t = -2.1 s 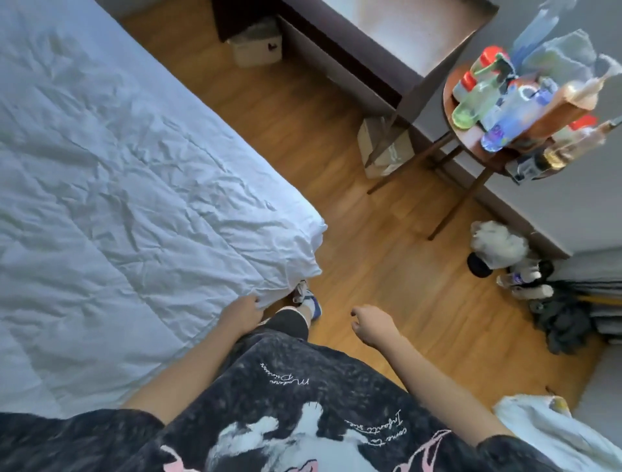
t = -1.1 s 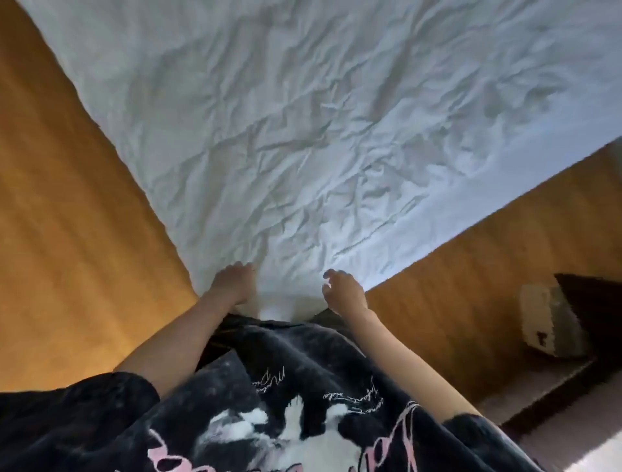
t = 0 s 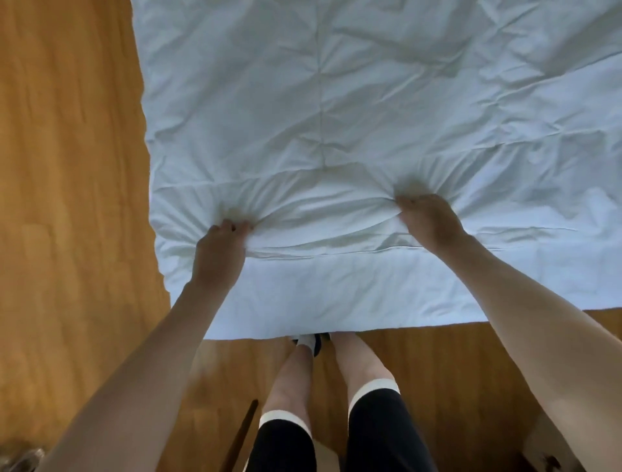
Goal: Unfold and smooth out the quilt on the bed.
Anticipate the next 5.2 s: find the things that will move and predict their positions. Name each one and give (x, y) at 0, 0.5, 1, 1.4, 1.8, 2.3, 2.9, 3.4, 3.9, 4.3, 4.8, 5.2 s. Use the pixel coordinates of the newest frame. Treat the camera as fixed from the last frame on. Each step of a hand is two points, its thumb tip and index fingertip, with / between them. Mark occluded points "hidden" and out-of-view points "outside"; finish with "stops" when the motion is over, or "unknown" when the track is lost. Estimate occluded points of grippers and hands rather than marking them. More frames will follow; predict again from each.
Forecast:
white quilt: (379, 97) (405, 75) outside outside outside outside outside outside outside outside outside outside
left hand: (228, 257)/(238, 237) (202, 380)/(222, 345) (201, 436)/(219, 384) (343, 465)/(364, 403) outside outside outside outside outside outside outside outside
right hand: (417, 231)/(408, 213) (415, 318)/(418, 326) (427, 383)/(415, 349) (558, 445)/(537, 402) outside outside outside outside outside outside outside outside

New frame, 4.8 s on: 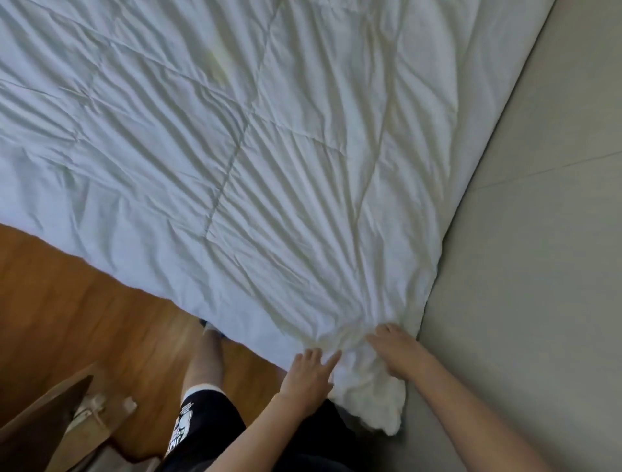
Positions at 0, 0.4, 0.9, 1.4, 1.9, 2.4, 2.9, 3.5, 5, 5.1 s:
white quilt: (224, 136) outside stops
left hand: (331, 390)/(334, 361) (284, 307)/(288, 288) (215, 341)/(218, 318) outside/(18, 334) outside outside outside outside outside outside
right hand: (388, 357)/(369, 338) (357, 311)/(349, 299) (300, 332)/(298, 320) (213, 328)/(221, 314) outside outside outside outside outside outside

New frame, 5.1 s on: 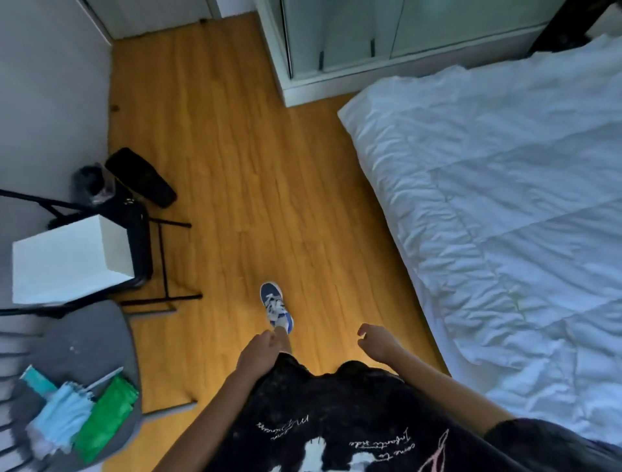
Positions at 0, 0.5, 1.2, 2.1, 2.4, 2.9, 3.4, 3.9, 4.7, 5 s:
white quilt: (535, 224) (535, 224) (535, 224) (535, 224) (535, 224) (535, 224) (535, 224) (535, 224) outside outside
left hand: (282, 339)/(277, 336) (255, 172)/(255, 173) (319, 25)/(317, 32) outside outside outside outside outside outside outside
right hand: (363, 341)/(360, 334) (329, 197)/(329, 201) (365, 60)/(365, 68) outside/(493, 6) outside outside outside outside outside outside

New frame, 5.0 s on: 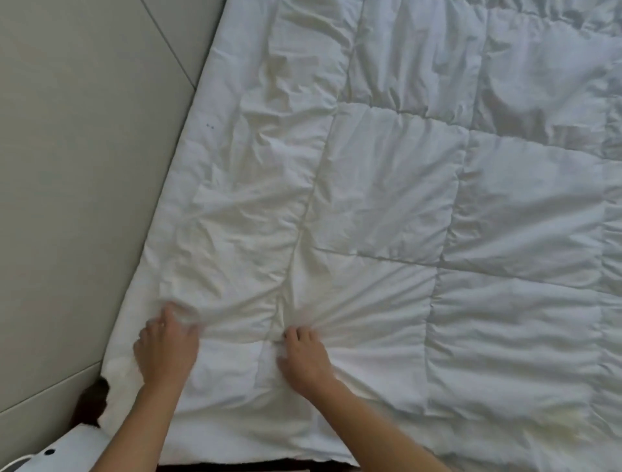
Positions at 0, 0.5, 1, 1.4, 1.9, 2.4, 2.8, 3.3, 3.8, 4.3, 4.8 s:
white quilt: (437, 204) (430, 239) (413, 245) (593, 219) stops
left hand: (192, 328)/(168, 318) (231, 245)/(202, 251) (213, 245)/(194, 234) (274, 286)/(263, 259) (341, 365)/(334, 327) outside outside outside outside outside outside
right hand: (285, 351)/(289, 331) (384, 342)/(394, 318) (361, 337)/(382, 306) (333, 345)/(350, 314) (362, 400)/(362, 360) outside outside outside outside outside outside

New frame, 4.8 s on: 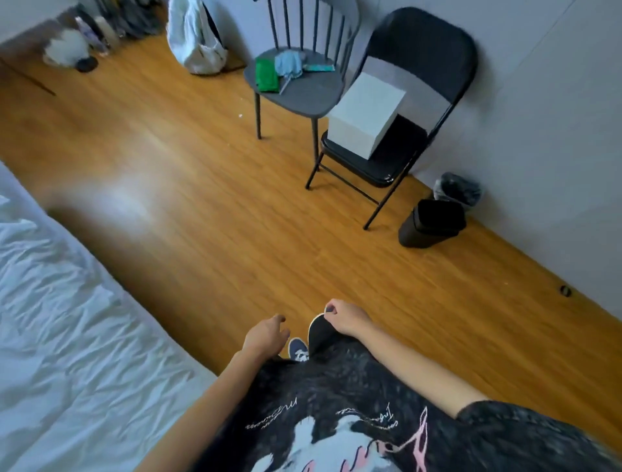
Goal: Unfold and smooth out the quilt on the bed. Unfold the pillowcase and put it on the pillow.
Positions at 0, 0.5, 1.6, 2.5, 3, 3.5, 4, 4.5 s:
left hand: (288, 326)/(283, 316) (240, 215)/(235, 218) (78, 78)/(79, 86) outside outside outside outside outside
right hand: (324, 312)/(324, 312) (265, 194)/(266, 196) (101, 54)/(110, 64) outside outside outside outside outside

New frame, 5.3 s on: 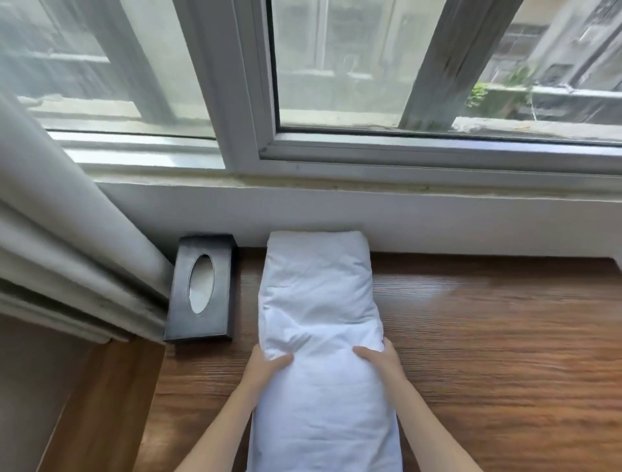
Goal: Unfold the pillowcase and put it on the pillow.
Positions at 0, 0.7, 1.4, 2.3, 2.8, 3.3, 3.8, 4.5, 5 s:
folded white linen cover: (321, 350) (350, 399) outside outside outside outside outside outside outside
left hand: (296, 360)/(284, 349) (347, 442)/(327, 416) outside unknown
right hand: (350, 349)/(366, 339) (395, 412)/(385, 384) outside unknown

